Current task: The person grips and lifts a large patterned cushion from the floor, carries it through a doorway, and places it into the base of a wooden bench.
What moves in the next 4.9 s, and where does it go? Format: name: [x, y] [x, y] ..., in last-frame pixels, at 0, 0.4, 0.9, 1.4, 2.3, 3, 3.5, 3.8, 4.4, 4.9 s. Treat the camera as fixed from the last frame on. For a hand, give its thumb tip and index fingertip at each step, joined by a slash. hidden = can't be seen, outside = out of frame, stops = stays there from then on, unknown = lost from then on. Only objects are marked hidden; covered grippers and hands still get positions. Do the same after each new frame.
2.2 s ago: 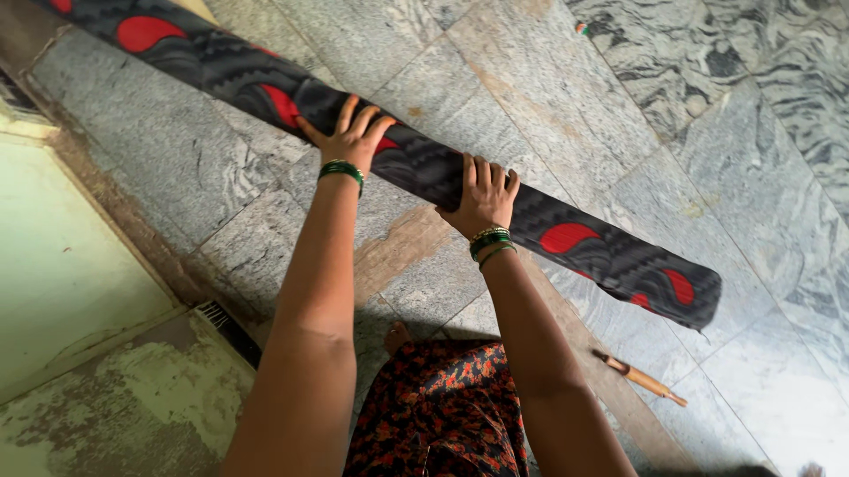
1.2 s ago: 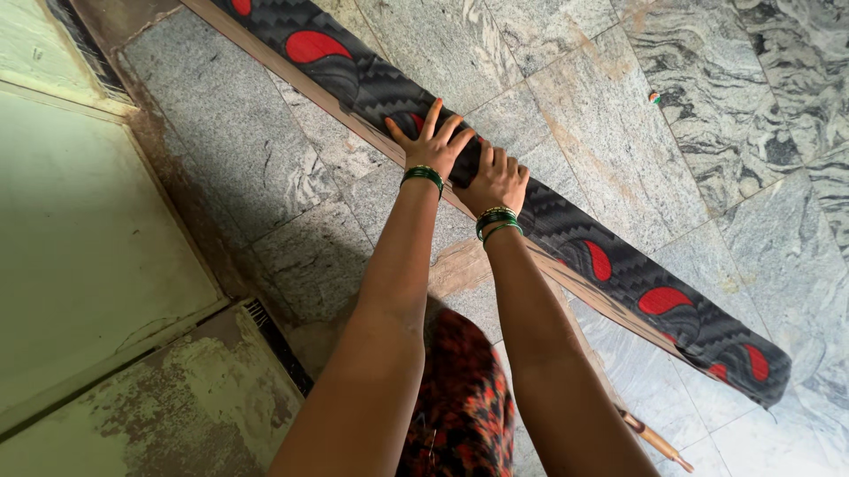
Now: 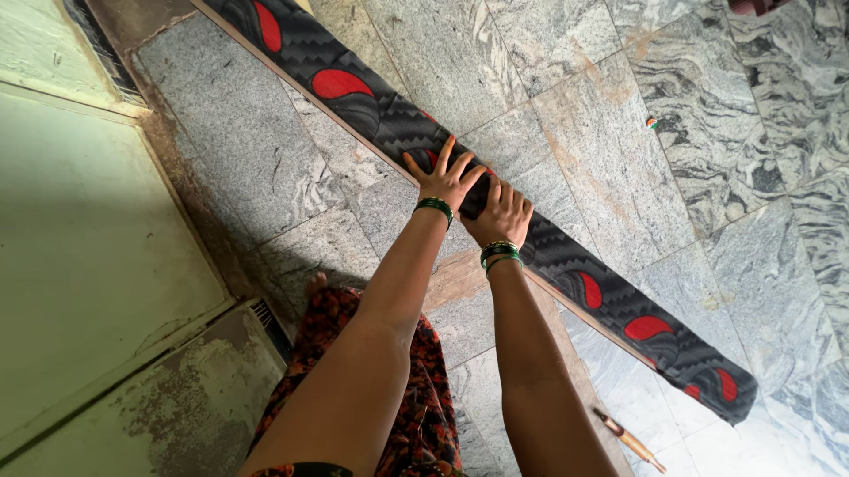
large dark grey cushion with red paisley pattern: [471, 192] [467, 197] [452, 183] [405, 148] [367, 113] [362, 103] [336, 107] [327, 95] [312, 94] [298, 74]
left hand: [444, 195]/[484, 170] [447, 200]/[481, 170] [401, 153]/[444, 144] [346, 121]/[398, 109] [276, 79]/[332, 60] [285, 84]/[333, 55] [296, 73]/[300, 35] [293, 66]/[286, 30] [277, 31]/[193, 6] [276, 32]/outside
right hand: [459, 215]/[497, 177] [458, 214]/[492, 176] [456, 218]/[488, 181] [401, 190]/[441, 137] [360, 145]/[392, 100] [360, 139]/[393, 93] [300, 89]/[307, 31] [292, 79]/[295, 21] [272, 98]/[287, 38] [274, 91]/[283, 33]

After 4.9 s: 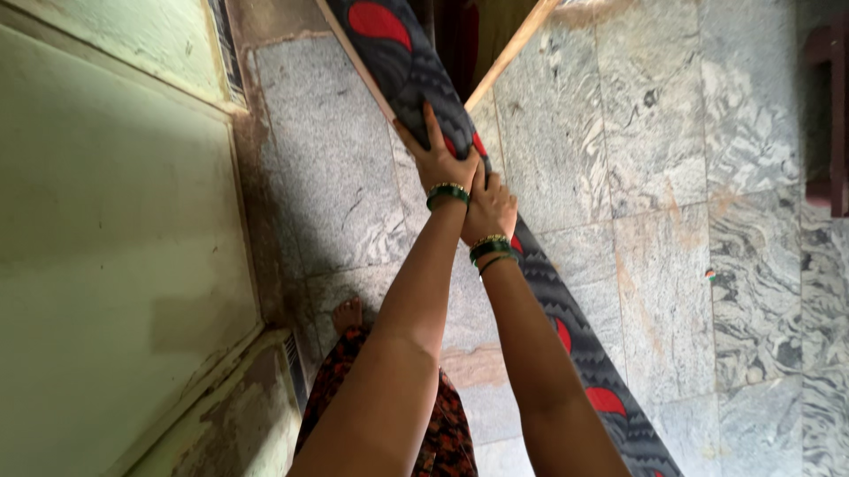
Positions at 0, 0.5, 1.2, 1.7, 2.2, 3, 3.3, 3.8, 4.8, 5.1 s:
large dark grey cushion with red paisley pattern: [484, 199] [478, 183] [468, 176] [477, 178] [486, 220] [491, 221] [518, 219] [545, 253] [588, 334] [584, 331]
left hand: [475, 150]/[425, 99] [471, 150]/[421, 102] [459, 149]/[423, 99] [465, 149]/[426, 98] [474, 177]/[403, 173] [473, 173]/[414, 160] [497, 162]/[467, 123] [552, 236]/[552, 223] [578, 385]/[635, 361] [578, 358]/[620, 350]
right hand: [450, 201]/[484, 155] [445, 201]/[479, 157] [444, 202]/[473, 162] [448, 199]/[478, 159] [480, 273]/[519, 223] [485, 268]/[506, 218] [504, 258]/[523, 208] [517, 258]/[542, 234] [602, 398]/[656, 386] [623, 428]/[682, 422]

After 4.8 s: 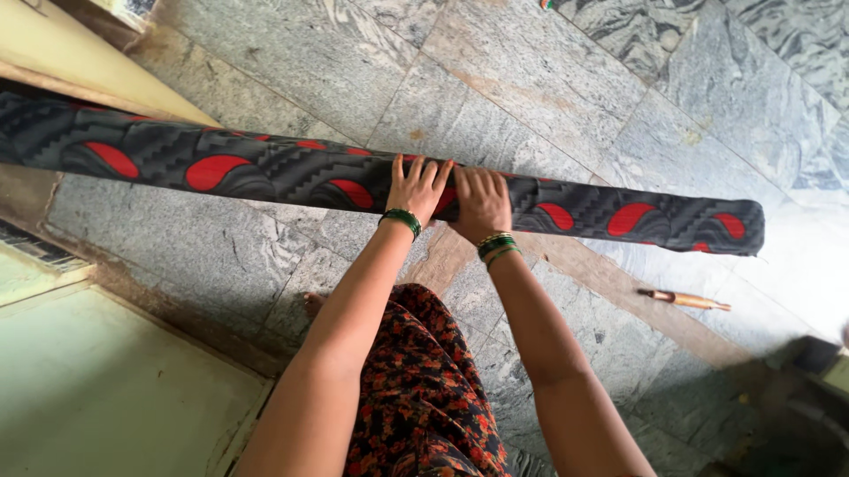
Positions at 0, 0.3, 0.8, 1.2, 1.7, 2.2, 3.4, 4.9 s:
large dark grey cushion with red paisley pattern: [385, 182] [386, 181] [373, 196] [338, 193] [227, 178] [139, 171] [60, 156] [12, 149]
left hand: [432, 222]/[447, 162] [419, 201]/[440, 163] [422, 214]/[426, 212] [396, 212]/[399, 210] [249, 194]/[254, 188] [171, 163]/[174, 160] [59, 174]/[36, 120] [56, 155]/[32, 115]
right hand: [441, 216]/[460, 168] [487, 219]/[512, 171] [488, 229]/[497, 214] [460, 231]/[466, 219] [320, 214]/[317, 203] [232, 201]/[226, 161] [83, 194]/[47, 120] [52, 190]/[26, 121]

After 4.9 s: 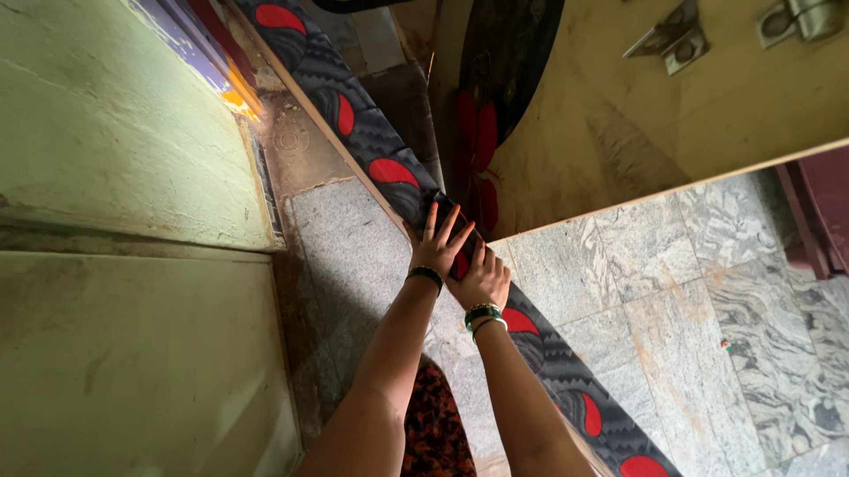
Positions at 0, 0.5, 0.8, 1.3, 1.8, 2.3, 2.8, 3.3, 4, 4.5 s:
large dark grey cushion with red paisley pattern: [444, 232] [448, 229] [451, 228] [446, 226] [424, 214] [397, 175] [370, 128] [344, 111] [361, 158] [380, 183]
left hand: [454, 249]/[472, 224] [457, 246]/[473, 220] [453, 268]/[471, 221] [453, 207]/[406, 173] [423, 197]/[378, 166] [394, 157]/[353, 116] [372, 114]/[331, 64] [345, 91]/[298, 37] [364, 141]/[364, 126] [397, 180]/[393, 157]
right hand: [444, 274]/[484, 238] [445, 274]/[484, 236] [456, 267]/[490, 229] [441, 268]/[475, 222] [424, 250]/[448, 224] [396, 212]/[415, 195] [364, 162]/[385, 150] [326, 128]/[342, 119] [355, 176]/[365, 123] [376, 207]/[396, 160]

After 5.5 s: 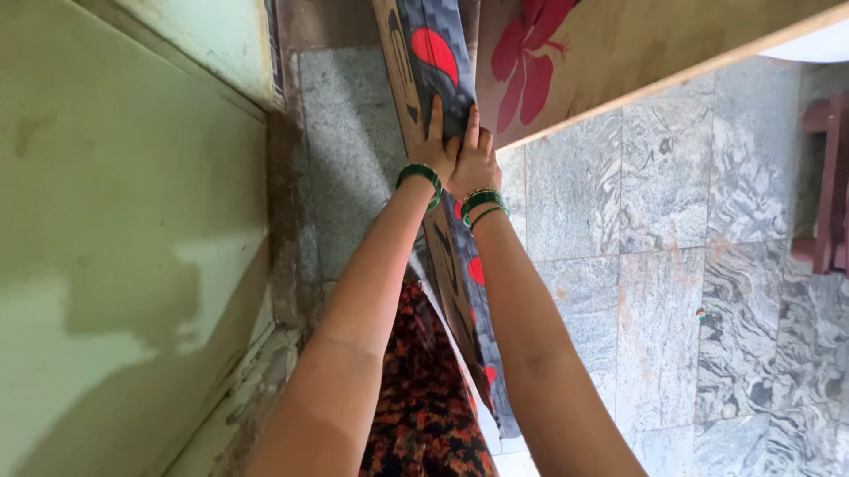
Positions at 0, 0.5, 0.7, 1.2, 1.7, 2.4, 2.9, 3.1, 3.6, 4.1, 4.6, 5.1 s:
large dark grey cushion with red paisley pattern: [444, 119] [450, 138] [454, 149] [463, 201] [476, 218] [503, 289] [508, 314] [512, 319] [514, 329] [517, 339] [518, 357] [506, 322]
left hand: [459, 137]/[435, 95] [456, 143]/[434, 102] [457, 152]/[436, 112] [467, 187]/[443, 154] [479, 216]/[456, 185] [503, 290]/[477, 265] [507, 332]/[485, 304] [507, 342]/[491, 317] [509, 339]/[500, 321] [511, 345]/[505, 327] [520, 388]/[492, 379] [507, 383]/[493, 368]
right hand: [444, 162]/[480, 106] [445, 164]/[484, 118] [454, 173]/[488, 126] [459, 213]/[495, 164] [474, 241]/[506, 198] [497, 321]/[531, 286] [494, 367]/[532, 326] [496, 380]/[534, 337] [504, 386]/[537, 354] [503, 389]/[537, 354] [508, 409]/[532, 384] [508, 398]/[513, 380]

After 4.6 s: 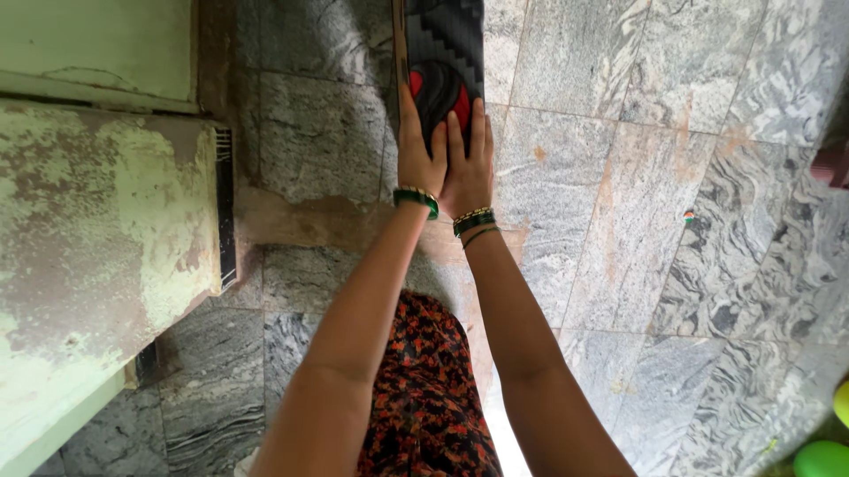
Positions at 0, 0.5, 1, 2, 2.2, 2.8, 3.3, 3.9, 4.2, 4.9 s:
large dark grey cushion with red paisley pattern: [442, 60] outside outside outside outside outside outside outside outside outside
left hand: [439, 118]/[401, 81] [424, 110]/[405, 72] [403, 59]/[386, 16] outside outside outside outside outside outside outside
right hand: [421, 155]/[455, 111] [424, 142]/[430, 101] [403, 105]/[404, 48] outside outside outside outside outside outside outside

